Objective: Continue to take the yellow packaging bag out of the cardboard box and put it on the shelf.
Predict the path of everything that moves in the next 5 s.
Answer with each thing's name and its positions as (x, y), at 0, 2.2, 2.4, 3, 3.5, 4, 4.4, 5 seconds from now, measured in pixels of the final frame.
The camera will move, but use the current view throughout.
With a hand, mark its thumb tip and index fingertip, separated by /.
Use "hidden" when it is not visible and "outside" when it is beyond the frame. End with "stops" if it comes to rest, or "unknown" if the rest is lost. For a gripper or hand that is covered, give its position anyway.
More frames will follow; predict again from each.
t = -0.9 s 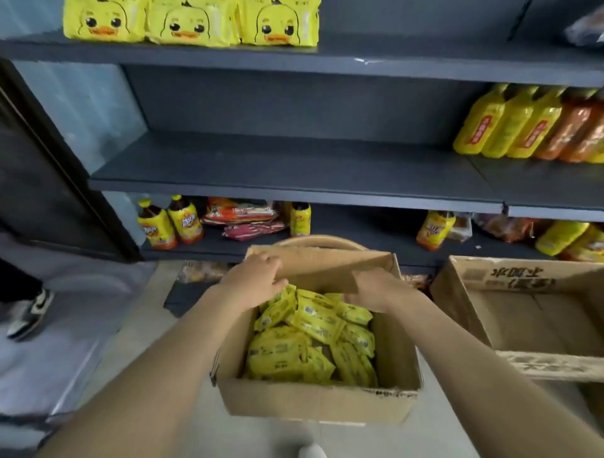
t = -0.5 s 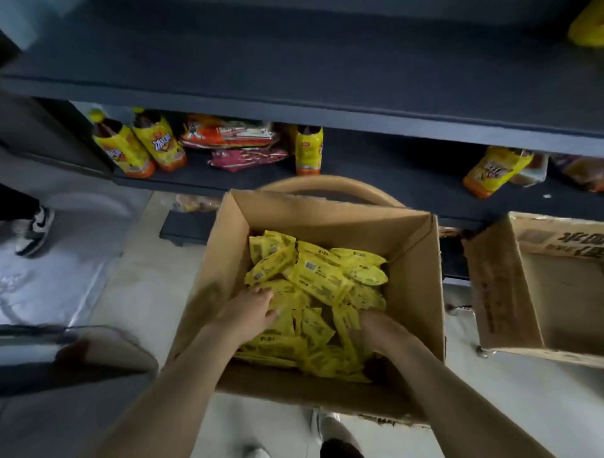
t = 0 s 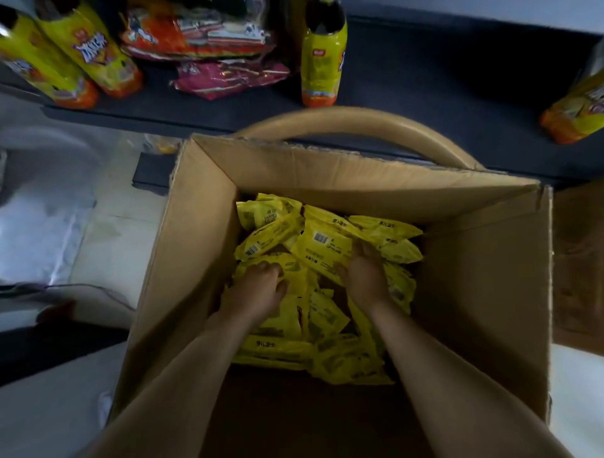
yellow duck wipes pack: (268, 236) (279, 241) (283, 246) (276, 262) hidden hidden hidden hidden
yellow duck wipes pack: (324, 250) (329, 283) (340, 282) (400, 281) hidden hidden hidden hidden
left hand: (287, 277)/(281, 269) (270, 247)/(283, 251) (280, 251)/(281, 248) (271, 239)/(266, 225) unknown
right hand: (337, 260)/(357, 239) (340, 284)/(344, 291) (348, 277)/(368, 283) (427, 264)/(429, 277) unknown

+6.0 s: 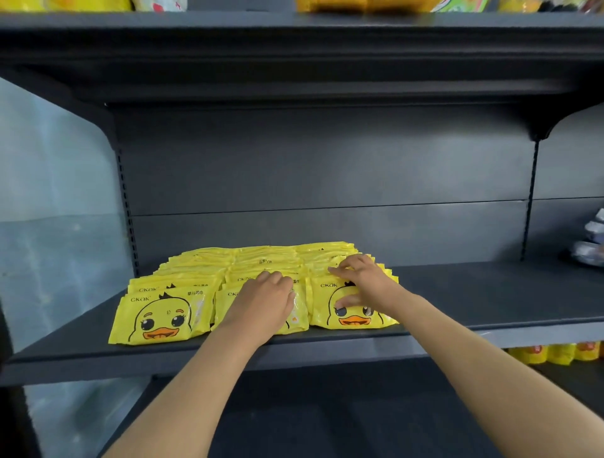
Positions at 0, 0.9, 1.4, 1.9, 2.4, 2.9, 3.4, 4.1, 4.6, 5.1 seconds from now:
left hand: (293, 285)/(290, 282) (447, 378)/(403, 332) outside outside outside outside outside outside outside outside
right hand: (331, 299)/(327, 263) (576, 379)/(537, 315) outside outside outside outside outside outside outside outside

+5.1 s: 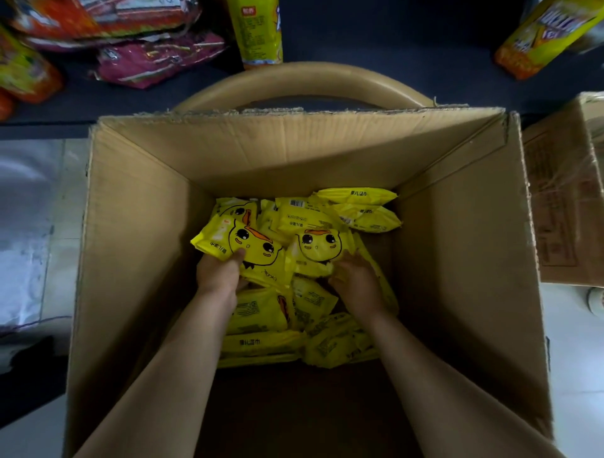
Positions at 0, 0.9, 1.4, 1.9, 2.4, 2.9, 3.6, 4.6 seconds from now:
yellow duck wipes pack: (247, 248) (251, 251) (233, 241) hidden hidden hidden hidden hidden
yellow duck wipes pack: (321, 249) (337, 252) (483, 178) hidden hidden hidden hidden hidden
left hand: (242, 249)/(234, 241) (244, 250)/(235, 241) (246, 198)/(210, 177) unknown
right hand: (330, 278)/(329, 259) (333, 248)/(333, 250) (521, 162)/(525, 140) unknown

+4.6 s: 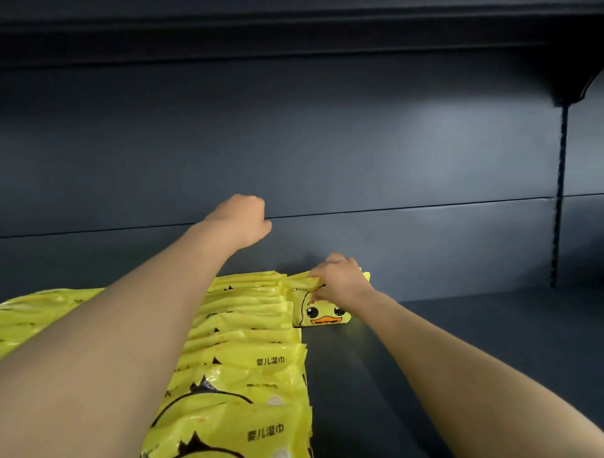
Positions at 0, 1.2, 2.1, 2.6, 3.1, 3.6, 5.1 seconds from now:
yellow duck wipes pack: (324, 301) (343, 311) stops
left hand: (265, 217)/(254, 220) (149, 342)/(132, 312) unknown
right hand: (308, 293)/(305, 270) (416, 351)/(412, 263) unknown

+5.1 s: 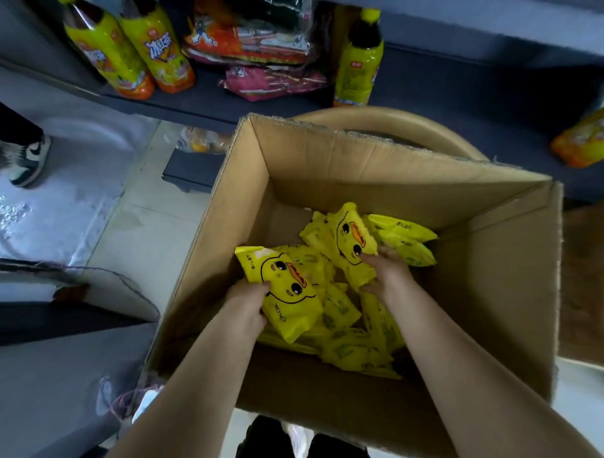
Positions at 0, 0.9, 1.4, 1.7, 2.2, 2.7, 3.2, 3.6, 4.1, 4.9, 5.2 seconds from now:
yellow duck wipes pack: (285, 288) (402, 252) hidden hidden hidden hidden hidden hidden hidden hidden hidden
yellow duck wipes pack: (351, 244) outside hidden hidden hidden hidden hidden hidden hidden hidden hidden
right hand: (358, 254)/(365, 247) outside unknown

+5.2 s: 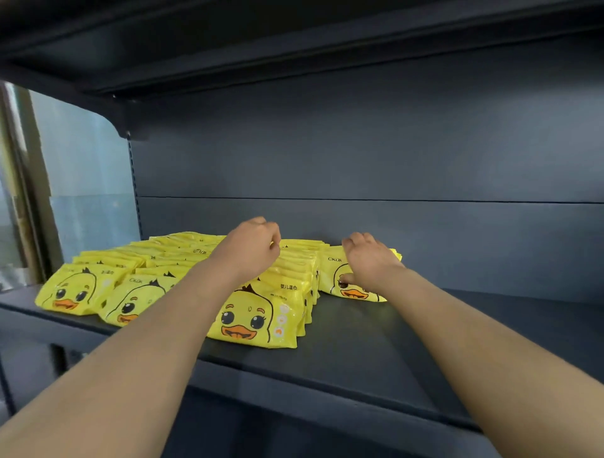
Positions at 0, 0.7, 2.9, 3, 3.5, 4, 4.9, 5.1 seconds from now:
left hand: (274, 238)/(277, 239) outside/(117, 415) outside outside outside outside outside outside
right hand: (339, 274)/(344, 241) outside outside outside outside outside outside outside

